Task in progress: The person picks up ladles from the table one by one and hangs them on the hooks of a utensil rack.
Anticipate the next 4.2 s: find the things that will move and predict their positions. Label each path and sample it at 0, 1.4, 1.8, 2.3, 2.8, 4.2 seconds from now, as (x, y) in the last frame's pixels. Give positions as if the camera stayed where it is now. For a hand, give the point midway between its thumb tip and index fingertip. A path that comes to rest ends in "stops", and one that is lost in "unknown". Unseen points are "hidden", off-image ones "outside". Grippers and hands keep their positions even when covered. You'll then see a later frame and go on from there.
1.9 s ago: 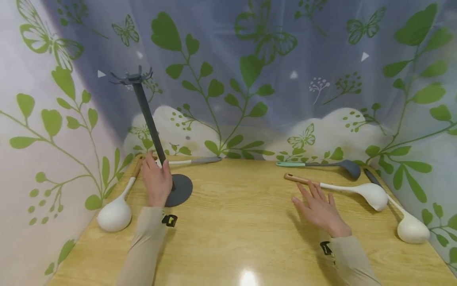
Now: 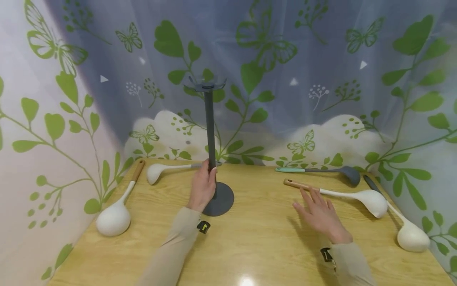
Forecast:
dark gray utensil rack: (211, 141) (257, 147) stops
left hand: (217, 164) (255, 168) (256, 169) (256, 170) (256, 170) (248, 142)
right hand: (295, 193) (295, 193) (297, 192) (315, 190) (330, 190) (330, 187)

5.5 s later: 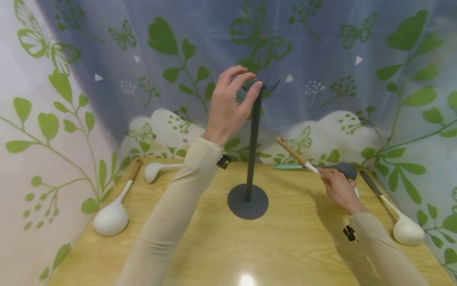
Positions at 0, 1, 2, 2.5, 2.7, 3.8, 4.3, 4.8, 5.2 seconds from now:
white ladle with wooden handle: (316, 171) (311, 155) (302, 141) (302, 136) (300, 135) (294, 130) (291, 132) (288, 134) (281, 134)
right hand: (315, 172) (310, 158) (299, 147) (299, 145) (298, 144) (291, 140) (290, 141) (284, 144) (278, 145)

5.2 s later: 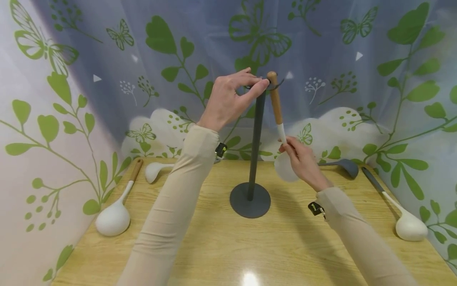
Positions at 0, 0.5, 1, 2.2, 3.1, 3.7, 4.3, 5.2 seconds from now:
white ladle with wooden handle: (281, 132) (275, 131) (270, 130) stops
right hand: (278, 143) (272, 143) (267, 143) (277, 143) (293, 161) (306, 166) (310, 165) (314, 168)

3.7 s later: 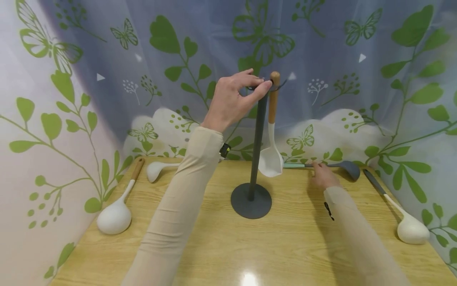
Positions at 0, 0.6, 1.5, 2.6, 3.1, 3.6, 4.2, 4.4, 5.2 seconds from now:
dark ladle with mint handle: (319, 165) (320, 165) (319, 165) (318, 175) (321, 178) (323, 177) (322, 174) (322, 171) (319, 159)
right hand: (308, 168) (311, 167) (315, 169) (315, 173) (317, 177) (317, 176) (316, 172) (316, 170) (315, 160)

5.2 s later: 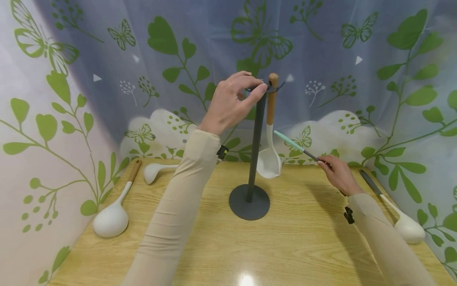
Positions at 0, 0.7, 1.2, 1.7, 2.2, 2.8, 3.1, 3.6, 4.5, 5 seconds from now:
dark ladle with mint handle: (317, 160) (318, 147) (319, 141) (315, 140) (314, 136) (308, 135) (308, 135) (307, 134) (303, 135) (300, 136)
right hand: (312, 161) (314, 150) (314, 148) (310, 147) (308, 144) (303, 144) (302, 143) (302, 143) (300, 144) (297, 145)

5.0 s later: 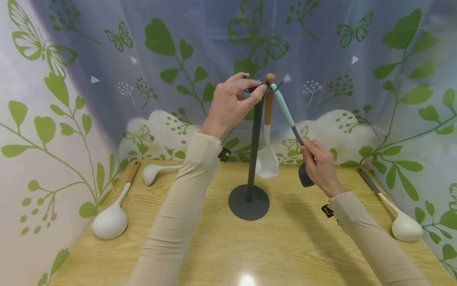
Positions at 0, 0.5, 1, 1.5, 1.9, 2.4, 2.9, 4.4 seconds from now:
dark ladle with mint handle: (298, 136) (293, 138) (287, 139) (283, 139) (280, 139) stops
right hand: (295, 144) (289, 148) (282, 151) (278, 151) (276, 152) (277, 151) (282, 153) (336, 183)

